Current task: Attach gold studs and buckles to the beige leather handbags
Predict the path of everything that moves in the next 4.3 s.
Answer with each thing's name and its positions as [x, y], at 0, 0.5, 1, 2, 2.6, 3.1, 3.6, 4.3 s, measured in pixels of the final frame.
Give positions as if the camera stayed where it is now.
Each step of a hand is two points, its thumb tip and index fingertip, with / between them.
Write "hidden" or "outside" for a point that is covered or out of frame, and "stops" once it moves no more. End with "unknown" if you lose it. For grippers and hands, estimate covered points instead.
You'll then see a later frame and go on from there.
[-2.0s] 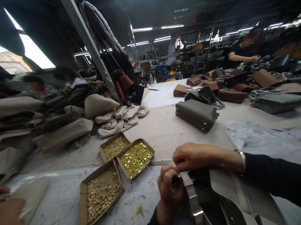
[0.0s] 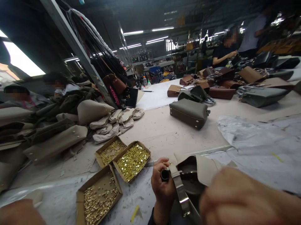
beige leather handbag: [194, 186] [196, 185] [185, 169] [189, 166] [191, 163] [195, 162] [197, 168] [191, 174]
left hand: [169, 168]/[168, 170] [162, 164]/[157, 155] unknown
right hand: outside [218, 192]/[212, 198] [195, 154]/[197, 157] [208, 139]/[198, 134] [207, 139]/[200, 133] [209, 137]/[202, 133] [204, 140]/[197, 137] [199, 139]/[194, 139]

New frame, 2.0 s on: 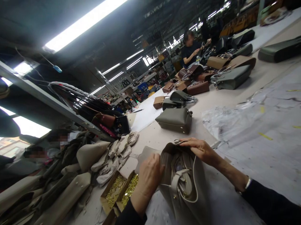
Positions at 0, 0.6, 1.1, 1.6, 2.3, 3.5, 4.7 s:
beige leather handbag: [181, 184] [184, 178] [184, 178] [189, 184] [183, 194] [184, 195] [180, 183]
left hand: [163, 165]/[161, 166] [178, 152]/[182, 151] [176, 165]/[181, 150] [179, 156]/[187, 151] [168, 156]/[171, 155] [168, 157]/[170, 157] [164, 154]/[167, 158]
right hand: [191, 147]/[180, 145] [190, 147]/[180, 145] [191, 146]/[182, 144] [188, 150]/[180, 150] [183, 151]/[179, 152] [184, 152]/[180, 155] [184, 151]/[178, 153]

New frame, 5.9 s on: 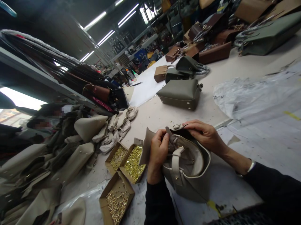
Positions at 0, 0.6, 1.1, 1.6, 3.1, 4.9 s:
beige leather handbag: [185, 164] [182, 169] [188, 172] [188, 171] [187, 166] [183, 179]
left hand: [168, 134]/[170, 135] [163, 136]/[165, 136] [165, 140]/[169, 140] [166, 139]/[169, 139] [178, 173]/[170, 162] unknown
right hand: [189, 130]/[184, 130] [174, 131]/[168, 124] [181, 127]/[179, 128] [180, 128]/[178, 128] [181, 128]/[178, 128] [192, 222]/[185, 213]

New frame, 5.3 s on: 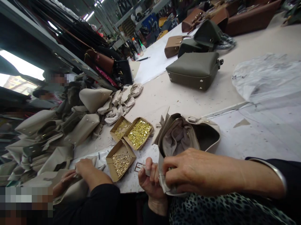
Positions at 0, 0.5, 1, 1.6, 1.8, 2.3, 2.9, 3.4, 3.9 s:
beige leather handbag: [187, 145] [190, 146] [188, 144] [198, 156] [200, 156] [200, 161] [199, 167] [200, 168] [198, 165]
left hand: [143, 167]/[148, 171] [143, 169]/[149, 174] [141, 179]/[143, 175] [131, 141]/[135, 135] [145, 138]/[148, 132] [155, 143]/[159, 141] [158, 147]/[158, 143] [155, 146]/[158, 143] [158, 148]/[159, 143]
right hand: [178, 191]/[170, 190] [182, 183]/[185, 176] [162, 178]/[158, 177] [161, 138]/[159, 143] [165, 131]/[165, 134] [160, 136]/[169, 139] [158, 143]/[158, 142] [162, 142]/[160, 144] [158, 140]/[159, 142]

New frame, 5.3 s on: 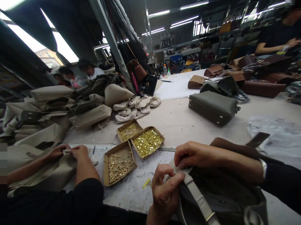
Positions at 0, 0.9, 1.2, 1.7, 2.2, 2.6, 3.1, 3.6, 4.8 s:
beige leather handbag: [223, 191] [223, 192] [222, 192] [223, 194] [223, 195] [223, 195] [222, 195] [223, 195] [221, 201]
left hand: [175, 178]/[185, 175] [176, 178]/[184, 176] [175, 179]/[184, 177] [176, 180]/[185, 179] [176, 179]/[185, 178] [176, 180]/[185, 179] [176, 179]/[185, 179] [176, 179]/[184, 178] [175, 165]/[177, 162]
right hand: [179, 169]/[178, 170] [181, 169]/[177, 173] [178, 167]/[177, 169] [182, 172]/[181, 176] [178, 167]/[174, 171] [176, 171]/[181, 173] [177, 167]/[177, 170] [181, 170]/[181, 173] [198, 186]/[207, 194]

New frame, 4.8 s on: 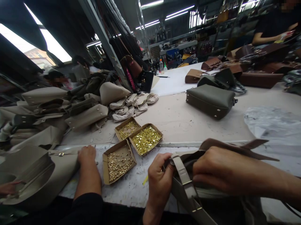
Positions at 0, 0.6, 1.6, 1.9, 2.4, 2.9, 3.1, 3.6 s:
beige leather handbag: [217, 194] [215, 197] [212, 197] [213, 198] [213, 195] [216, 199] [217, 197] [218, 197]
left hand: [172, 161]/[174, 158] [171, 159]/[170, 156] [171, 158]/[167, 156] [171, 159]/[168, 156] [171, 158]/[170, 154] [172, 159]/[170, 154] [172, 159]/[171, 154] [170, 159]/[168, 155]
right hand: [195, 181]/[204, 188] [181, 170]/[175, 168] unknown

